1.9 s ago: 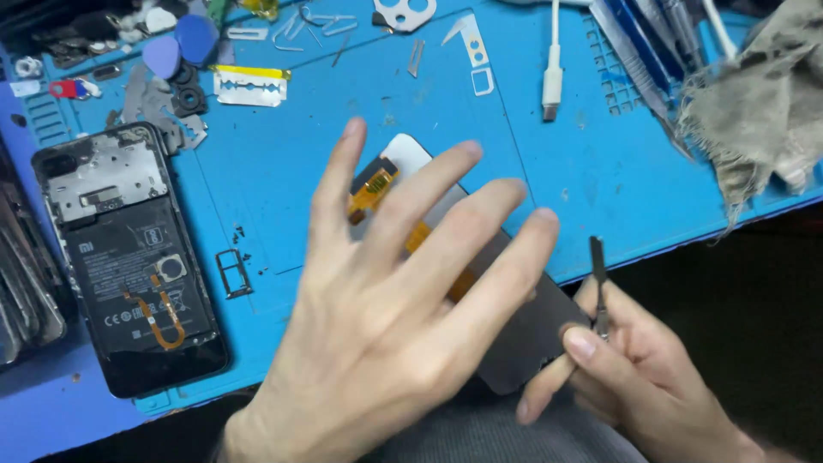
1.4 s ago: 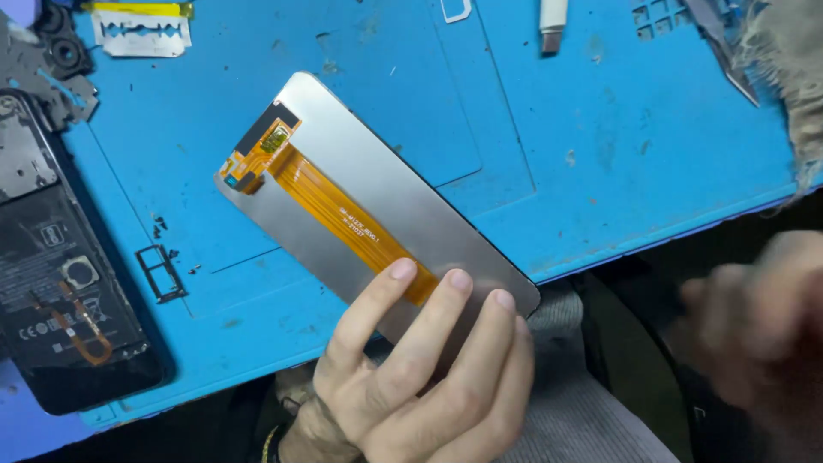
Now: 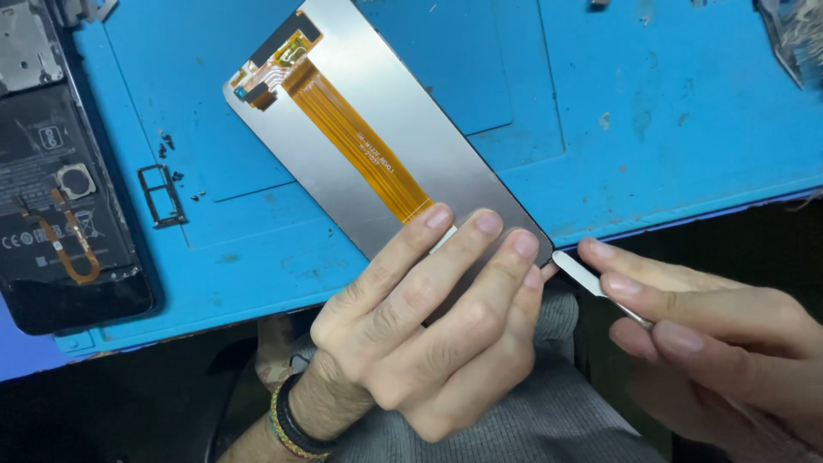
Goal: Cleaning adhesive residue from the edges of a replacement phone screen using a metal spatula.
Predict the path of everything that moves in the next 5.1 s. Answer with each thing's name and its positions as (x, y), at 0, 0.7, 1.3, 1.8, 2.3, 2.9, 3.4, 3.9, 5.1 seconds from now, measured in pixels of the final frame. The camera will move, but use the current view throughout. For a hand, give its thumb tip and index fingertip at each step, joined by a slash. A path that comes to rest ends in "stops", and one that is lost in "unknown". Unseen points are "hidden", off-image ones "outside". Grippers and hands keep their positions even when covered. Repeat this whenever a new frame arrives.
phone screen with orange flex cable: (388, 170) (385, 170) (387, 169) (380, 180) (382, 178) (379, 184) (379, 181) (379, 171) (385, 178)
metal spatula: (630, 313) (615, 302) (626, 314) (609, 330) (591, 347) (570, 322) (573, 338) (567, 301) (546, 264)
left hand: (543, 278)/(543, 281) (547, 281)/(539, 300) (552, 279)/(543, 292) (505, 314)/(511, 305) (496, 309)/(503, 292) (491, 307)/(502, 302) (487, 297)/(498, 307) (487, 294)/(493, 304) (499, 285)/(494, 310)
right hand: (636, 365)/(652, 317) (626, 357)/(602, 272) (649, 362)/(611, 272) (616, 419)/(609, 355) (583, 399)/(593, 356) (590, 369)/(561, 335) (577, 361)/(556, 322) (587, 331)/(553, 263) (571, 333)/(527, 262)

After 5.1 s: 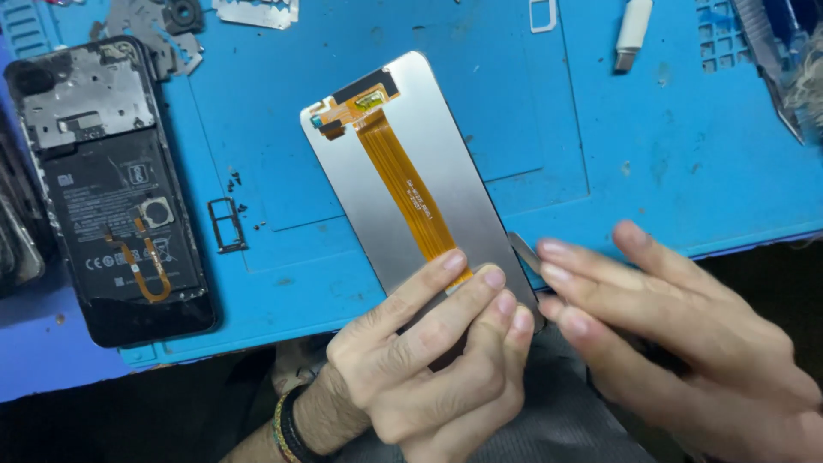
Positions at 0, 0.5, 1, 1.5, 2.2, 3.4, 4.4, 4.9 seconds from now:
phone screen with orange flex cable: (422, 219) (424, 229) (421, 227) (425, 223) (420, 226) (429, 272) (450, 292) (448, 289)
metal spatula: (561, 296) (578, 321) (586, 336) (579, 327) (574, 324) (572, 312) (567, 321) (652, 262)
left hand: (522, 316)/(516, 337) (519, 323)/(513, 343) (514, 331)/(517, 346) (516, 321)/(518, 340) (515, 326)/(508, 353) (480, 344)/(504, 302) (487, 297)/(500, 271) (478, 280)/(496, 265)
right hand: (583, 358)/(544, 294) (604, 394)/(565, 335) (613, 376)/(567, 306) (608, 381)/(566, 312) (595, 365)/(554, 302) (585, 337)/(545, 272) (580, 356)/(545, 281) unknown

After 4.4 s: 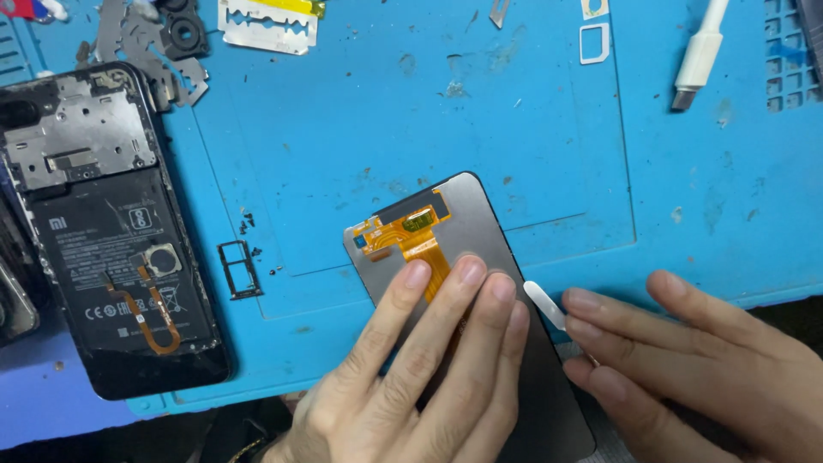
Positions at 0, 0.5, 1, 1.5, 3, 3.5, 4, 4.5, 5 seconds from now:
phone screen with orange flex cable: (469, 337) (470, 340) (478, 358) (489, 334) (485, 346) (486, 357) (482, 354) (488, 378) (504, 397)
metal spatula: (592, 358) (686, 294) (782, 229) (650, 375) (588, 311) (612, 312) (627, 313) (721, 310) (727, 310)
left hand: (512, 345)/(526, 315) (505, 333)/(524, 313) (509, 371)/(533, 327) (528, 344)/(548, 330) (531, 362)/(544, 347) (532, 360)/(539, 355) (535, 359)/(540, 349) (530, 388)/(552, 382) (524, 419)/(539, 389)

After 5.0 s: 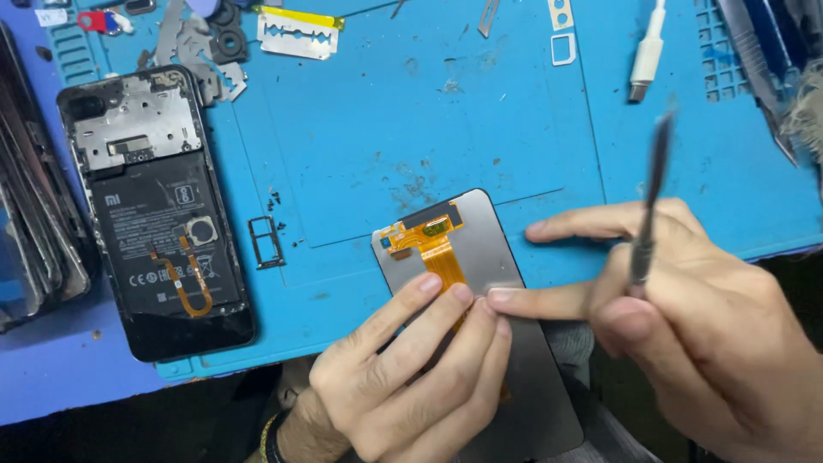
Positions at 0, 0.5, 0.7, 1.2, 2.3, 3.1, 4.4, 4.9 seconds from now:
phone screen with orange flex cable: (478, 337) (478, 336) (498, 332) (513, 344) (514, 355) (522, 354) (512, 350) (506, 348)
metal spatula: (642, 251) (721, 275) (717, 299) (639, 344) (595, 356) (597, 354) (595, 342) (592, 333)
left hand: (493, 349)/(508, 332) (513, 336)/(523, 321) (539, 320)/(547, 310) (532, 335)/(549, 316) (531, 351)/(547, 321) (535, 346)/(550, 321) (534, 326)/(546, 320) (537, 327)/(541, 323)
right hand: (635, 294)/(550, 288) (760, 255)/(681, 243) (769, 293)/(709, 264) (643, 419)/(640, 347) (597, 374)/(583, 331) (605, 381)/(584, 332) (605, 365)/(585, 309) (605, 358)/(576, 293)

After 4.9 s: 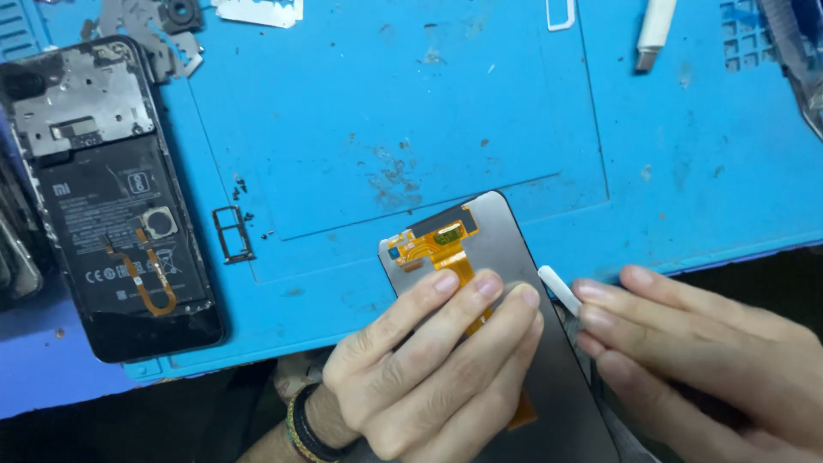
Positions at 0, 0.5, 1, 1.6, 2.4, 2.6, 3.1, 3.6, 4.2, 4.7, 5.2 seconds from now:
phone screen with orange flex cable: (502, 354) (497, 345) (500, 344) (500, 349) (501, 353) (486, 364) (508, 416) (500, 401) (553, 380) (561, 381) (568, 383)
metal spatula: (598, 334) (595, 319) (594, 314) (587, 303) (707, 281) (681, 250) (584, 138) (695, 311) (662, 324) (641, 337) (637, 330)
left hand: (535, 332)/(540, 327) (534, 326)/(538, 332) (527, 334)/(540, 328) (522, 347)/(539, 331) (531, 321)/(534, 336) (544, 360)/(555, 360) (527, 384)/(539, 420) (520, 329)/(532, 321) (566, 286)/(555, 303) (560, 311)/(574, 289) (554, 317)/(577, 293)
right hand: (611, 362)/(581, 291) (612, 355)/(579, 281) (603, 354)/(577, 281) (600, 336)/(568, 261) (696, 304)/(731, 289) (814, 310)/(764, 318) (566, 182)/(613, 207) (762, 333)/(703, 281) (697, 314)/(694, 286) (656, 358)/(611, 293) (635, 358)/(608, 304)

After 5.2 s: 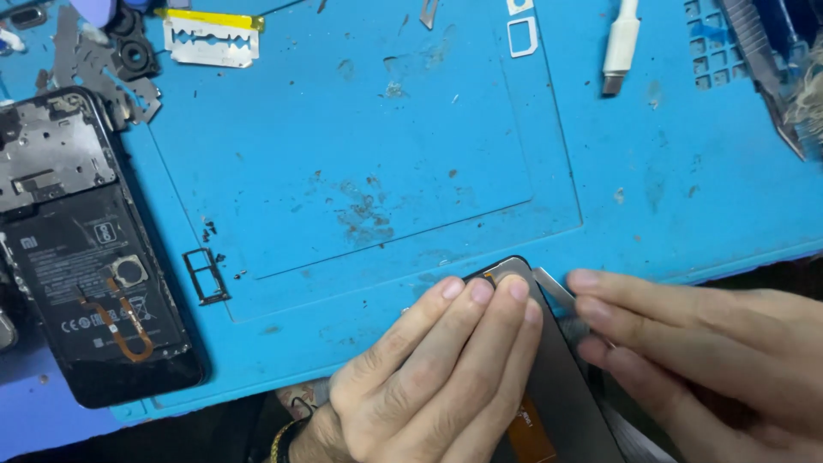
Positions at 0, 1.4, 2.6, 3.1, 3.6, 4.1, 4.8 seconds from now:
phone screen with orange flex cable: (534, 405) (529, 404) (513, 407) (437, 386) (434, 401) stops
metal spatula: (608, 342) (610, 347) (588, 306) (643, 312) (616, 339) (602, 344) (595, 343)
left hand: (520, 338)/(543, 312) (523, 338)/(545, 310) (519, 353)/(532, 317) (462, 403)/(498, 362) (461, 388)/(491, 371) (478, 377)/(494, 376) (485, 391)/(489, 382)
right hand: (608, 370)/(578, 318) (607, 363)/(569, 292) (607, 330)/(566, 268) (673, 336)/(617, 303) (645, 355)/(584, 304) (629, 366)/(568, 313) (606, 359)/(550, 303)

